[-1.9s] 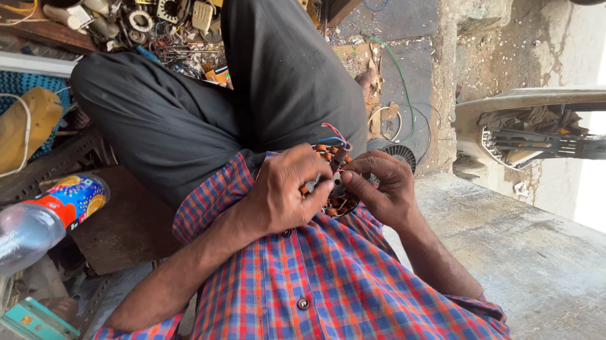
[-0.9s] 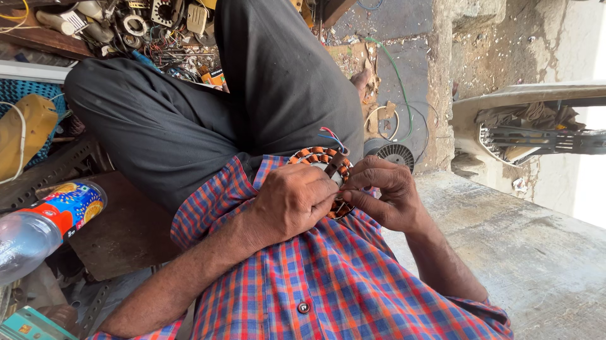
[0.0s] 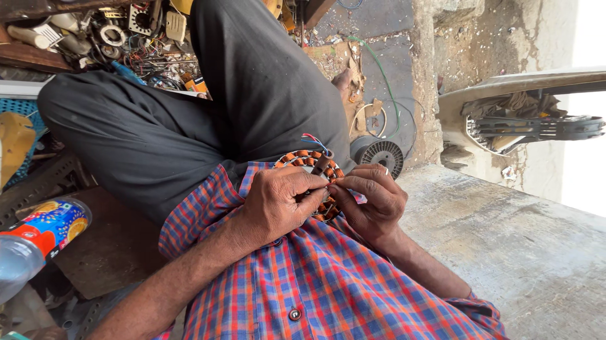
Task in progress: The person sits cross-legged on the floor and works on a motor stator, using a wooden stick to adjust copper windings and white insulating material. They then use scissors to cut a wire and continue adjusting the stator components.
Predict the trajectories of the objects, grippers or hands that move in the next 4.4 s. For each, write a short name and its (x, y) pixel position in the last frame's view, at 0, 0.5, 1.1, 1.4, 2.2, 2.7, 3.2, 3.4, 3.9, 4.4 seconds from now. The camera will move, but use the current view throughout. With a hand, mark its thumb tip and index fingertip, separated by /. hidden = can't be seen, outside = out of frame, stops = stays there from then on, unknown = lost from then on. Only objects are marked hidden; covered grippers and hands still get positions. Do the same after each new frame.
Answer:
small white insulating sleeve: hidden hidden (337, 183) (333, 185) (333, 184) (324, 187) (325, 189) (328, 195) hidden hidden
left hand: (327, 190)/(325, 181) (327, 190)/(323, 185) (326, 188)/(319, 186) (328, 189)/(319, 187) (314, 191)/(306, 162) (311, 188)/(308, 162) (309, 186)/(306, 185) (324, 200)/(327, 185) (330, 196)/(323, 189) (326, 198)/(321, 195)
right hand: (331, 187)/(341, 179) (332, 188)/(335, 183) (347, 187)/(345, 179) (342, 190)/(339, 182) (339, 188)/(338, 178) (327, 191)/(330, 181) (333, 196)/(335, 184) (332, 204)/(334, 193) (344, 191)/(350, 188) (337, 213)/(331, 196)

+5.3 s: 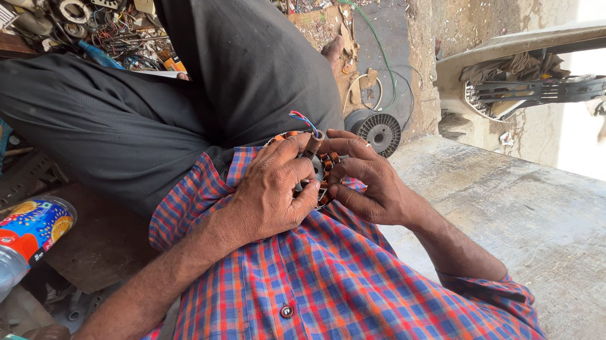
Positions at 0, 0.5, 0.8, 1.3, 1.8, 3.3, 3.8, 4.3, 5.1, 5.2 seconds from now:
left hand: (315, 184)/(308, 178) (317, 181)/(309, 177) (318, 190)/(313, 180) (322, 191)/(319, 180) (320, 195)/(320, 181) (322, 187)/(315, 181) (321, 188)/(315, 182) (322, 190)/(318, 183) (325, 200)/(314, 192) (325, 198)/(314, 191)

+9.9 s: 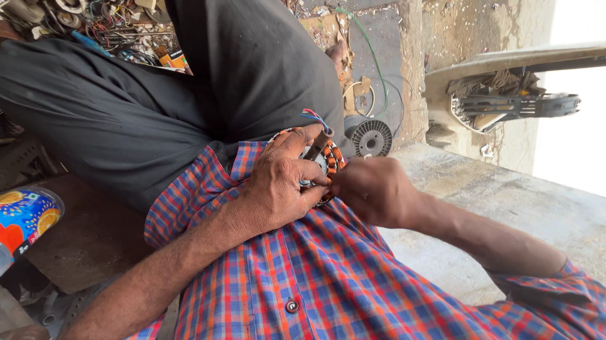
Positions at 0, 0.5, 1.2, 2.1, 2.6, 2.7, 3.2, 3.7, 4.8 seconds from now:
left hand: (327, 191)/(323, 182) (326, 190)/(322, 181) (327, 191)/(322, 182) (329, 189)/(324, 180) (326, 184)/(324, 177) (327, 186)/(324, 178) (310, 181)/(310, 173) (318, 180)/(326, 170) (315, 173)/(325, 170)
right hand: (337, 190)/(332, 176) (344, 186)/(334, 179) (331, 182)/(331, 194) (337, 183)/(333, 171) (345, 190)/(334, 178) (335, 181)/(338, 178) (336, 186)/(334, 174) (340, 184)/(332, 175) (345, 177)/(347, 167)

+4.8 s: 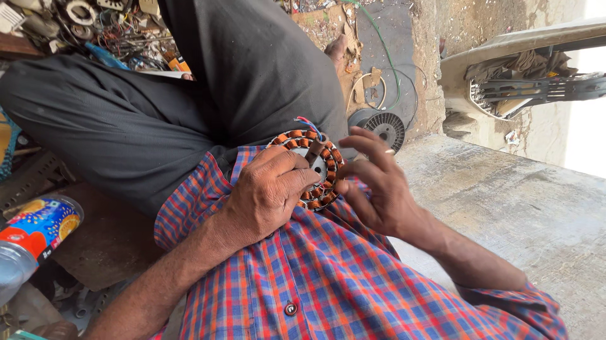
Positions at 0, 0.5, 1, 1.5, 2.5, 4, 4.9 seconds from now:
left hand: (308, 181)/(317, 178) (311, 187)/(308, 182) (319, 194)/(316, 185) (315, 186)/(316, 175) (317, 187)/(314, 178) (312, 177)/(320, 175) (320, 184)/(317, 177)
right hand: (339, 184)/(340, 174) (335, 191)/(329, 179) (329, 193)/(328, 183) (328, 193)/(329, 184) (330, 206)/(323, 178) (324, 197)/(324, 191) (331, 198)/(331, 186)

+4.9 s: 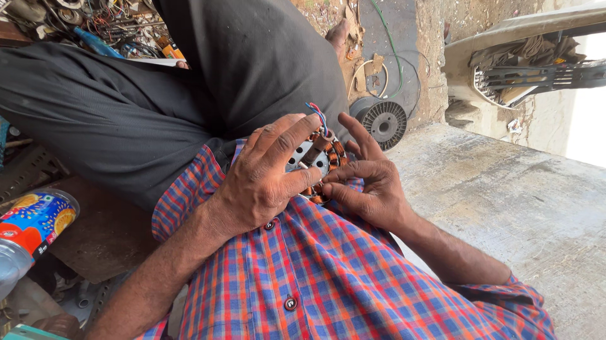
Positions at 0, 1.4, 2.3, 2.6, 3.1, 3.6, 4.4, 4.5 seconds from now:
left hand: (317, 179)/(313, 172) (314, 174)/(315, 171) (317, 182)/(303, 177) (314, 181)/(310, 174) (312, 181)/(313, 173) (313, 183)/(309, 173) (300, 168)/(299, 159) (299, 177)/(298, 158)
right hand: (328, 193)/(328, 181) (321, 187)/(325, 180) (318, 186)/(325, 178) (321, 184)/(326, 181) (324, 184)/(328, 182) (326, 180)/(327, 176) (313, 183)/(307, 175) (330, 160)/(318, 156)

